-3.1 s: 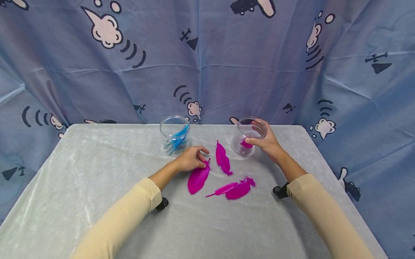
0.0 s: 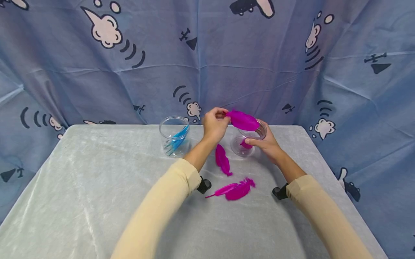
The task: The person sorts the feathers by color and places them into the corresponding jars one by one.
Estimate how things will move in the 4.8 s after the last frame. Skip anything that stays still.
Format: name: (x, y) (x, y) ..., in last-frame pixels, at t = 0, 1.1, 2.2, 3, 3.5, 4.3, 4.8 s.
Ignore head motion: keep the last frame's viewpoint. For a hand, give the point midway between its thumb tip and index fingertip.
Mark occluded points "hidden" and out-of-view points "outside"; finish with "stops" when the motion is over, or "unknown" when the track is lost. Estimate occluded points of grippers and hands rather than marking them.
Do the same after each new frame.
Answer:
broad magenta feather: (243, 121) (246, 124) (244, 132) stops
fluffy magenta feather: (223, 160) (223, 160) (223, 160) (223, 159) (223, 162) (226, 152) (231, 133)
left hand: (236, 115) (244, 120) (228, 134) (229, 144) (228, 146) (231, 134) (229, 115)

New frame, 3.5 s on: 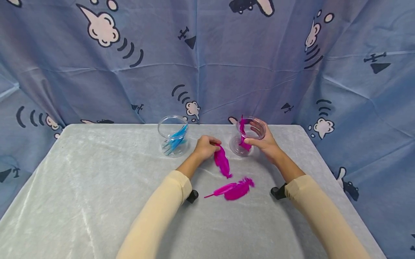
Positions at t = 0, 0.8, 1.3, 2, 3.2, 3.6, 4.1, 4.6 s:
fluffy magenta feather: (222, 162) (225, 152) (230, 134) (234, 119) (247, 131) (247, 134) hidden hidden
left hand: (227, 145) (230, 134) (228, 115) (230, 104) (246, 118) (250, 127) (240, 129) (227, 137)

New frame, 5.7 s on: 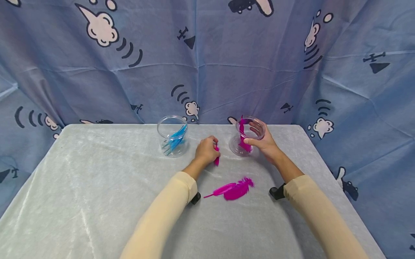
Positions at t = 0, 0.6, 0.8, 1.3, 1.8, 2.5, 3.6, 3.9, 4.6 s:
small slim magenta feather: (217, 156) (222, 148) (221, 147) (225, 134) (238, 123) (246, 122) (250, 131) stops
left hand: (225, 148) (226, 147) (228, 144) (234, 131) (244, 120) (251, 119) (252, 124) (245, 132) (244, 178)

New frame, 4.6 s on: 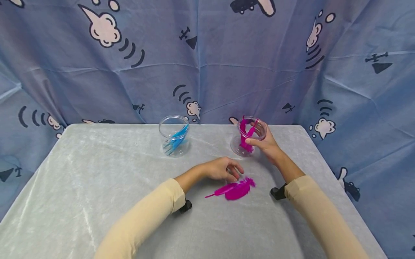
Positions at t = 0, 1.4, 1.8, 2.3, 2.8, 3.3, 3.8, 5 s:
slim long-quilled magenta feather: (223, 190) (226, 176) (234, 150) (241, 128) (244, 124) (246, 134) hidden hidden
left hand: (246, 178) (243, 161) (241, 135) (242, 114) (247, 109) (254, 120) (257, 124) (257, 171)

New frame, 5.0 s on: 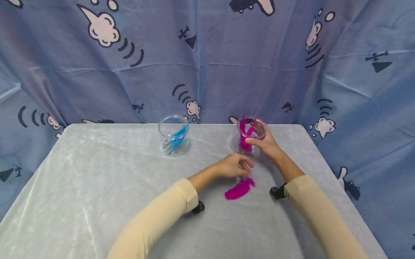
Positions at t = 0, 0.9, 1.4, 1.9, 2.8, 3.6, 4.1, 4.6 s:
curved ragged magenta feather: (239, 189) (239, 191) (240, 190) (240, 181) (240, 134) (251, 119) (253, 128) hidden
left hand: (257, 171) (260, 183) (259, 180) (257, 169) (251, 118) (251, 109) (254, 119) unknown

